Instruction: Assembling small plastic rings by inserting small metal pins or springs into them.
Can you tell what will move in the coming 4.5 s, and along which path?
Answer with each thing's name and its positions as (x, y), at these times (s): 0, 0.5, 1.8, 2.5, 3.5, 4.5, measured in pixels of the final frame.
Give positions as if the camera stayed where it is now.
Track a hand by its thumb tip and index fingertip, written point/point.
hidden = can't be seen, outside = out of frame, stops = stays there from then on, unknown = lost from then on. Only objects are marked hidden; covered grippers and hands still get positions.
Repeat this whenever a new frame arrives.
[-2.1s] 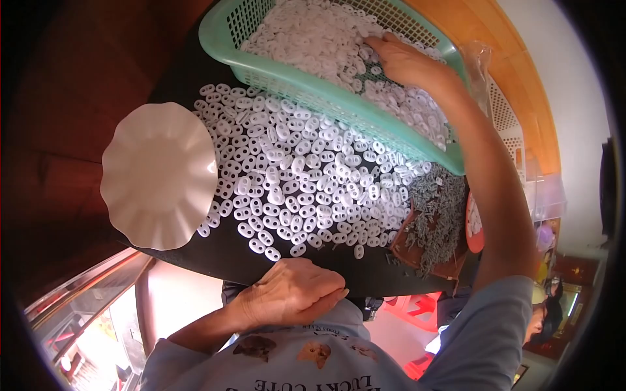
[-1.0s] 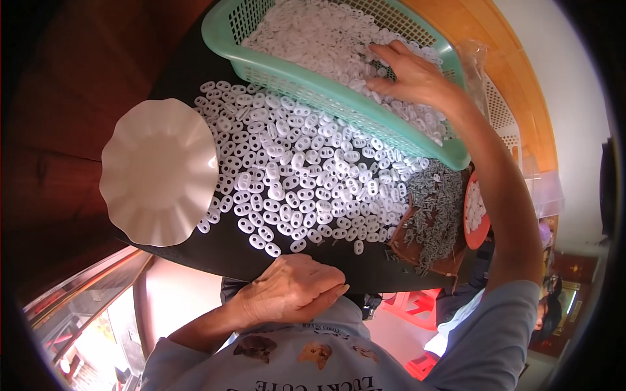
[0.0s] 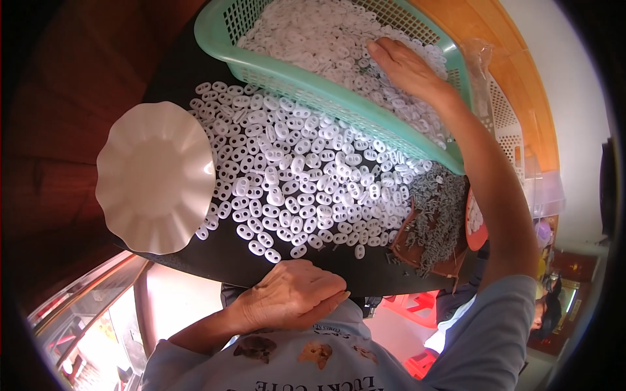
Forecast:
right hand: (370, 50)/(375, 44) (368, 59)/(375, 50) (364, 173)/(357, 162) (398, 127)/(382, 110) (382, 60)/(386, 47) (370, 59)/(369, 48)

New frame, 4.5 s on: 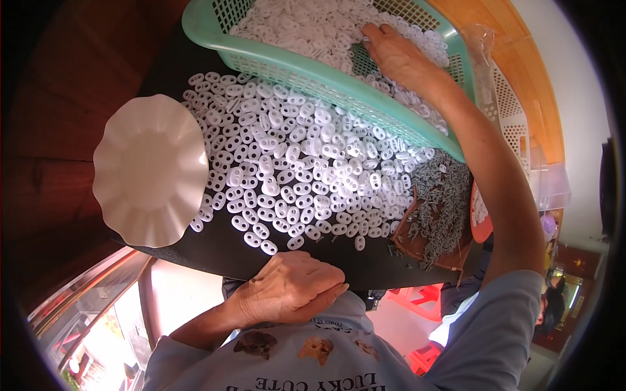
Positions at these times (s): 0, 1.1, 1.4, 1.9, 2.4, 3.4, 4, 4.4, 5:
right hand: (368, 46)/(367, 34) (356, 160)/(358, 148) (365, 156)/(354, 143) (426, 83)/(408, 64) (400, 79)/(396, 56) (384, 41)/(380, 29) (356, 51)/(362, 38) (371, 46)/(371, 38) (428, 39)/(428, 37)

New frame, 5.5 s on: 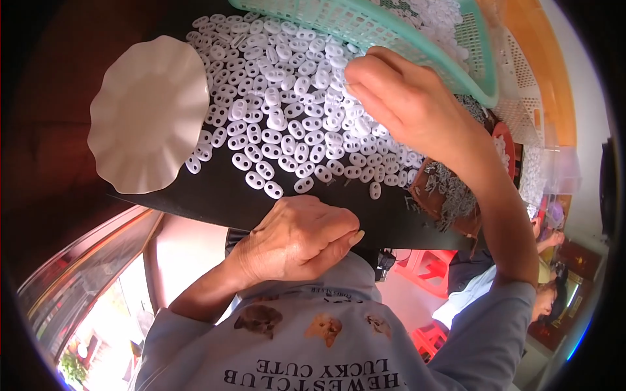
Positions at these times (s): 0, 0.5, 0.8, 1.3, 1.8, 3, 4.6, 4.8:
left hand: (352, 237)/(348, 234) (354, 237)/(347, 234) (352, 237)/(346, 233) (350, 233)/(344, 231) (350, 230)/(342, 227) (343, 229)/(336, 227) (364, 250)/(361, 245) (364, 248)/(360, 244)
right hand: (362, 94)/(359, 80) (375, 86)/(367, 73) (387, 91)/(373, 75) (410, 112)/(400, 95) (398, 104)/(398, 78) (371, 198)/(376, 191) (377, 204)/(387, 197) (367, 198)/(381, 197)

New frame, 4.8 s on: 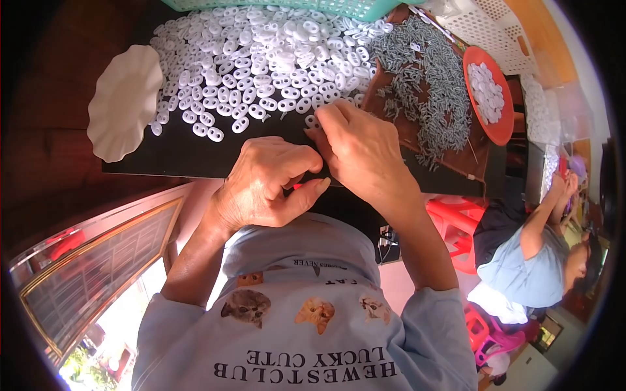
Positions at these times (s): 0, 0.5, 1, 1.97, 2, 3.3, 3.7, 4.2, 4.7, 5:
right hand: (317, 133)/(330, 127) (327, 132)/(339, 128) (323, 95)/(328, 81) (433, 96)/(428, 85) (432, 96)/(428, 87) (406, 83)/(404, 77) (425, 87)/(424, 82) (364, 109)/(360, 101) (383, 101)/(381, 92) (359, 107)/(353, 97)

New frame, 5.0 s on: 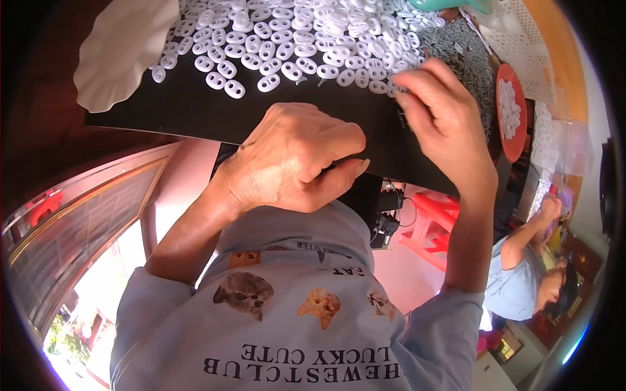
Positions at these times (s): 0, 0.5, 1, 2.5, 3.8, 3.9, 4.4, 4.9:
small white plastic insert with holes: hidden hidden hidden hidden (388, 129) (388, 133) (386, 149) (380, 154)
left hand: (350, 163)/(347, 155) (350, 163)/(346, 155) (350, 161)/(344, 158) (349, 159)/(346, 156) (364, 154)/(376, 114) (368, 161)/(382, 130) (370, 159)/(378, 148) (370, 166)/(377, 160)
right hand: (407, 95)/(405, 83) (375, 88)/(370, 72) (380, 80)/(375, 66) (380, 22)/(372, 11) (393, 133)/(400, 131) (390, 148)/(397, 149) (389, 153)/(392, 163) (385, 160)/(401, 155)

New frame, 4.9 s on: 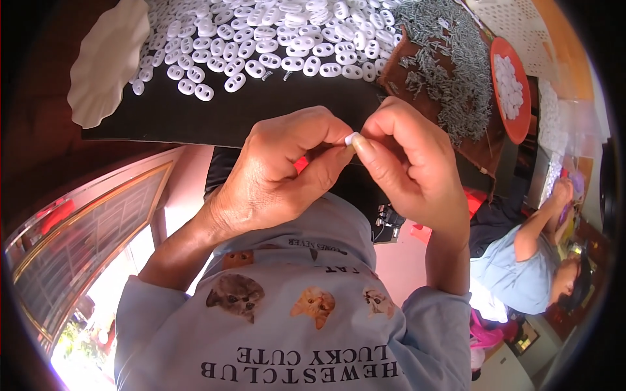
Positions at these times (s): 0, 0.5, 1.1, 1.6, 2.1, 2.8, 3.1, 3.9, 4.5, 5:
small white plastic insert with holes: (350, 139) (366, 138) (363, 140) (359, 142) (360, 138) (361, 139) (367, 136) (371, 110) (361, 113) (358, 112)
small metal spring: hidden hidden hidden hidden hidden hidden hidden hidden (385, 103) (366, 106)
left hand: (341, 153)/(348, 146) (353, 140)/(347, 145) (351, 136)/(344, 145) (346, 141)/(341, 147) (350, 138)/(346, 142) (352, 139)/(346, 144) (356, 137)/(351, 142) (354, 105)/(368, 119) (346, 108)/(358, 115) (347, 114)/(353, 120)
right hand: (356, 145)/(372, 138) (452, 75)/(451, 69) (449, 64)/(452, 64) (458, 63)/(459, 60) (447, 63)/(450, 59) (445, 58)/(450, 56) (460, 65)/(464, 63) (402, 98)/(403, 89) (392, 96)/(386, 90) (372, 96)/(373, 97)

